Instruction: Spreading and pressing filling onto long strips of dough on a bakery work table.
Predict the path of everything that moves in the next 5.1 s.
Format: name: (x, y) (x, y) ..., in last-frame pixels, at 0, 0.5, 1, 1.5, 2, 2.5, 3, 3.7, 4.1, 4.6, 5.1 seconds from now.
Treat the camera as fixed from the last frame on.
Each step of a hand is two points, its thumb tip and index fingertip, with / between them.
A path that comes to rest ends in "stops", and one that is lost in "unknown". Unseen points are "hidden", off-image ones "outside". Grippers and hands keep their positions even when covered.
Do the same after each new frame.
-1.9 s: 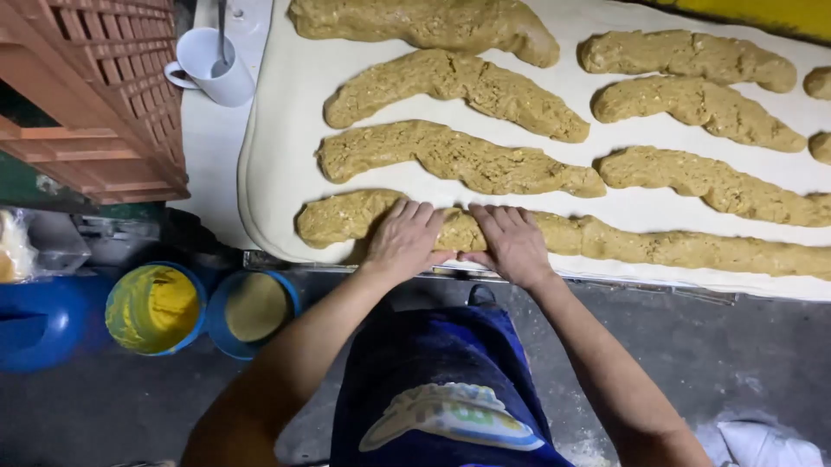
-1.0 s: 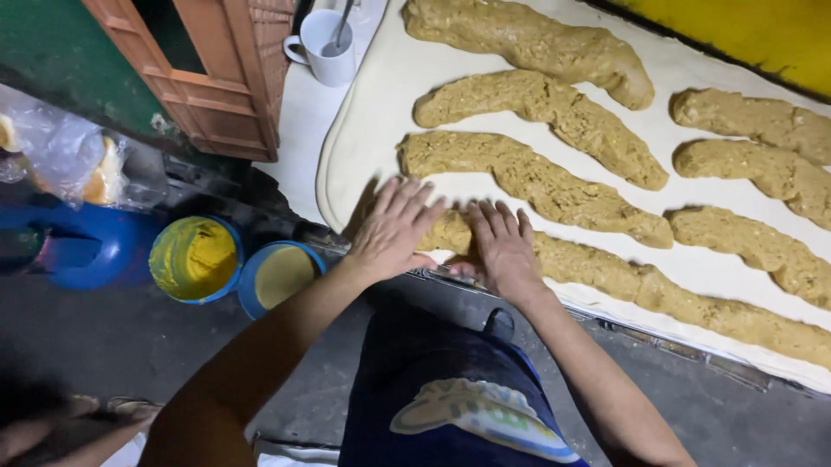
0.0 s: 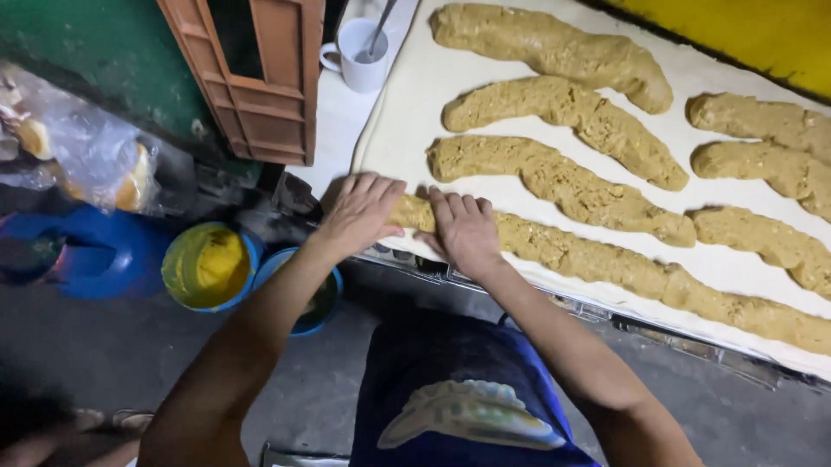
long tan filling rope: (591, 259) (622, 269) (656, 277) (685, 290) (658, 285) (577, 294) stops
tan filling log: (558, 179) (558, 179) (558, 179) (558, 179) (558, 179) (560, 181) (550, 185) (546, 178) (538, 175) (520, 171) (510, 166)
left hand: (400, 233)/(406, 185) (463, 255)/(473, 205) (509, 263)/(519, 223) (611, 305)/(641, 245) (637, 284)/(654, 215) (569, 210)/(570, 154) (509, 124)/(485, 70) (529, 198)/(539, 127) (505, 196)/(519, 129) (453, 180)/(455, 130) (405, 174)/(416, 111)
right hand: (421, 239)/(432, 188) (474, 255)/(491, 215) (541, 287)/(567, 219) (630, 304)/(649, 262) (636, 310)/(646, 263) (564, 221)/(588, 165) (555, 220)/(579, 165) (533, 206)/(552, 159) (528, 202)/(555, 149) (480, 186)/(500, 148) (446, 170)/(451, 136)

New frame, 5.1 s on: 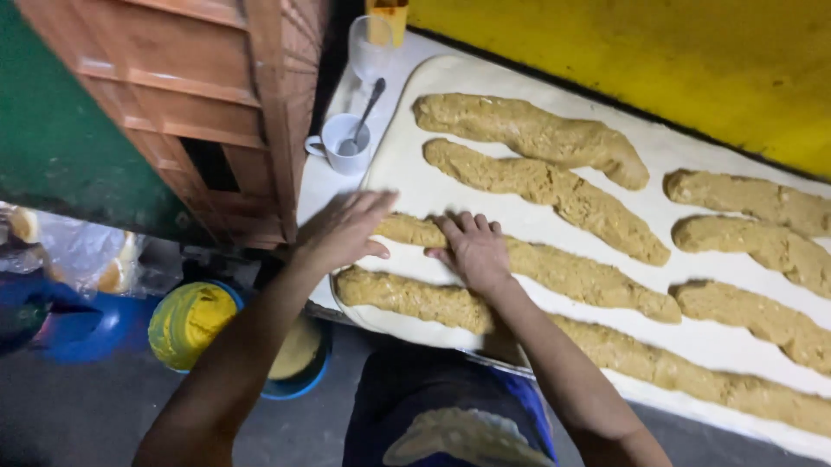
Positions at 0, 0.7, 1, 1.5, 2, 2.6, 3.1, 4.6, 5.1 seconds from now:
tan filling log: (493, 249) (501, 258) (503, 260) (496, 258) (480, 249) (478, 247) (468, 242) (453, 242) (453, 242)
long tan filling log: (766, 318) (766, 318) (766, 318) (766, 318) (766, 318) (766, 318) (806, 356) (802, 354) (805, 362)
left hand: (389, 258)/(400, 198) (490, 272)/(504, 232) (529, 283)/(539, 244) (566, 295)/(570, 248) (596, 321)/(612, 263) (622, 309)/(630, 273) (646, 314)/(646, 280) (737, 348)/(752, 316) (777, 361)/(788, 330)
right hand: (431, 253)/(435, 218) (492, 278)/(505, 243) (535, 289)/(550, 256) (599, 314)/(613, 260) (635, 328)/(653, 275) (661, 316)/(666, 299) (723, 309)/(723, 280) (772, 368)/(779, 329) (811, 392)/(830, 334)

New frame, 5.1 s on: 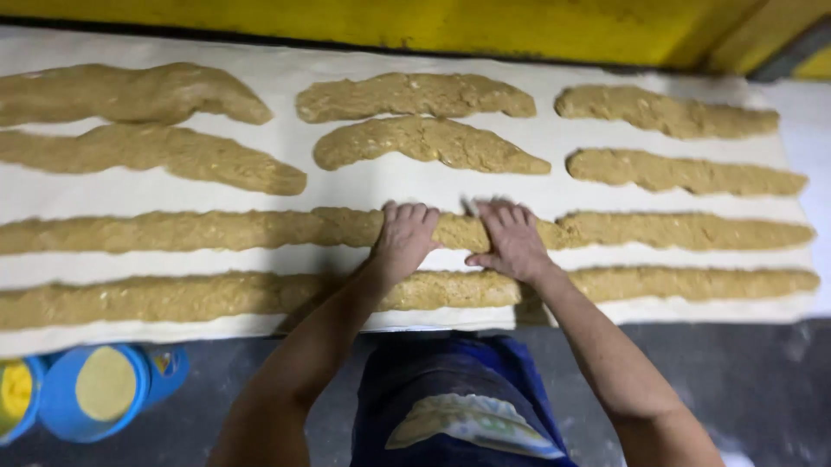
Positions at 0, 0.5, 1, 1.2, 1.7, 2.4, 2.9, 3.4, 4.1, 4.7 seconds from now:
long tan filling log: (565, 232) (556, 224) (546, 223) (558, 219) (544, 226) (532, 228) (542, 234) (527, 230) (525, 228) (517, 227)
left hand: (441, 246)/(436, 214) (492, 260)/(502, 191) (550, 248)/(538, 203) (563, 242)/(546, 201) (612, 250)/(600, 196) (627, 239)/(607, 211) (647, 246)/(641, 213) (675, 253)/(693, 197) (744, 260)/(758, 200) (735, 237)/(741, 214)
right hand: (468, 266)/(473, 205) (505, 253)/(510, 211) (556, 244)/(560, 210) (572, 257)/(572, 213) (585, 258)/(590, 198) (633, 241)/(633, 208) (668, 260)/(673, 200) (688, 246)/(696, 210) (744, 243)/(748, 211) (769, 245)/(779, 202)

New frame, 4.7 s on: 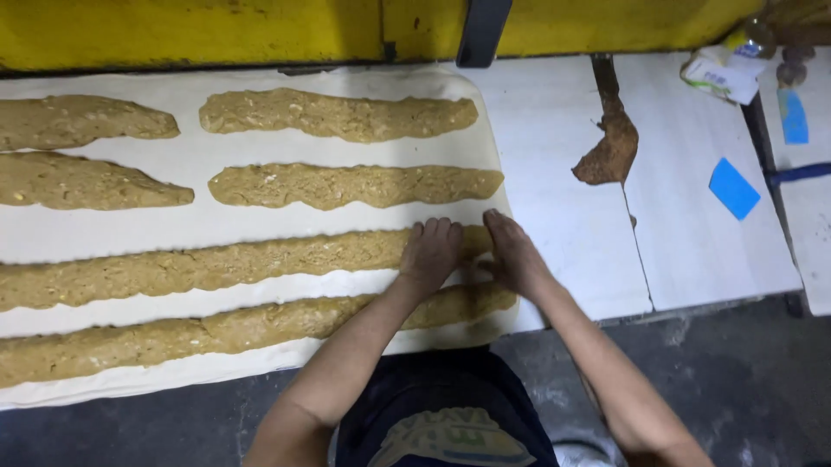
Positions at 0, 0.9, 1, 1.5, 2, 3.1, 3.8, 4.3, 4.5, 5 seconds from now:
long tan filling log: (273, 257) (251, 261) stops
short tan filling log: (355, 184) (350, 185) (348, 186) (349, 185) (354, 182) (352, 187) (359, 188) (326, 191) (309, 191) (334, 191)
left hand: (453, 257)/(452, 231) (441, 217)/(434, 158) (441, 205)/(427, 161) (464, 192)/(451, 165) (502, 189)/(485, 149) (337, 220)/(321, 175) (276, 233)/(255, 155) (253, 219)/(251, 188) (240, 230)/(225, 166) (322, 227)/(307, 165)
right hand: (479, 264)/(487, 214) (455, 210)/(462, 159) (459, 203)/(457, 164) (468, 188)/(488, 156) (500, 156)/(504, 144) (357, 206)/(356, 169) (326, 209)/(321, 171) (293, 212)/(285, 176) (237, 233)/(231, 176) (345, 212)/(343, 174)

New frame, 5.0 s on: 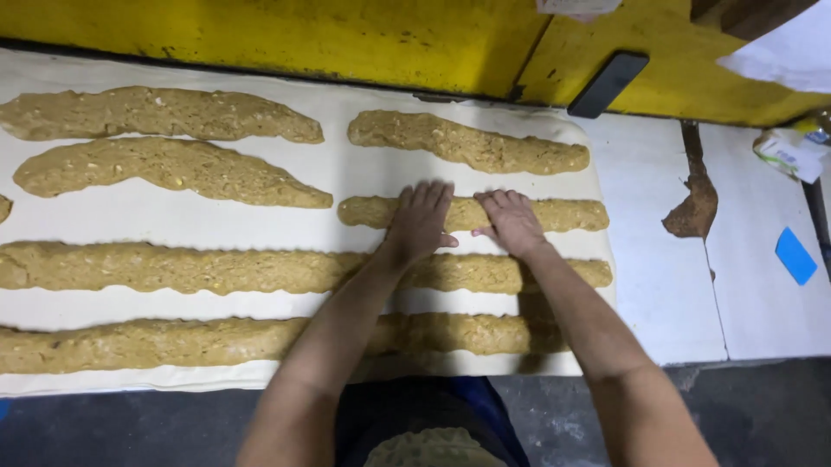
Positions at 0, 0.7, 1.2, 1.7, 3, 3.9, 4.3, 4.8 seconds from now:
curved tan filling log: (175, 165) (175, 165) (217, 165) (232, 181) (231, 188) (249, 180) (257, 184) (251, 195)
short tan filling log: (473, 214) (481, 207) (506, 213) stops
left hand: (457, 246)/(451, 187) (450, 235)/(441, 170) (241, 217)/(240, 139) (221, 228)/(234, 159) (322, 229)/(310, 179) (190, 175)/(178, 136) (177, 188)/(177, 166) (121, 201)/(117, 174)
right hand: (475, 235)/(475, 199) (492, 229)/(496, 192) (269, 241)/(272, 171) (251, 242)/(270, 175) (329, 232)/(349, 177) (336, 237)/(352, 190) (161, 225)/(186, 159) (138, 215)/(144, 166)

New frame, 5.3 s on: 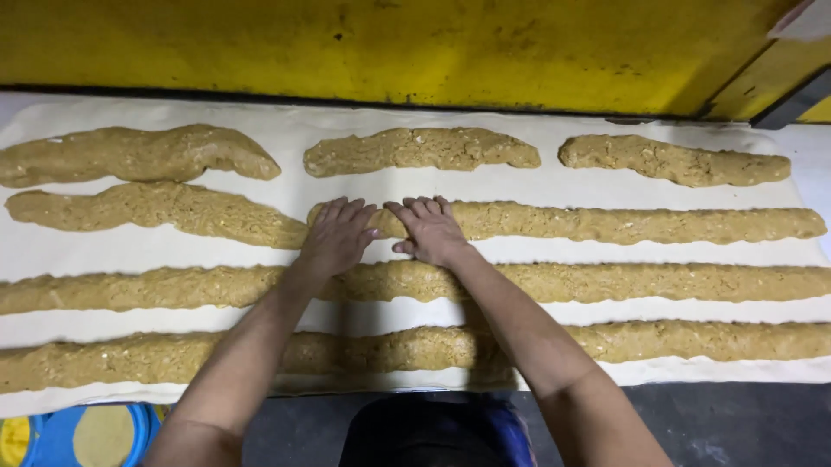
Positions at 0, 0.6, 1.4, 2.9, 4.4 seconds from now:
curved tan filling log: (435, 219) (441, 220) (465, 216) (435, 215) (404, 221)
left hand: (376, 230)/(373, 210) (414, 235)/(408, 202) (502, 239)/(494, 201) (293, 245)/(286, 202) (205, 250)/(206, 188)
right hand: (393, 250)/(390, 206) (416, 240)/(423, 201) (545, 240)/(554, 203) (325, 241)/(326, 205) (272, 237)/(270, 200)

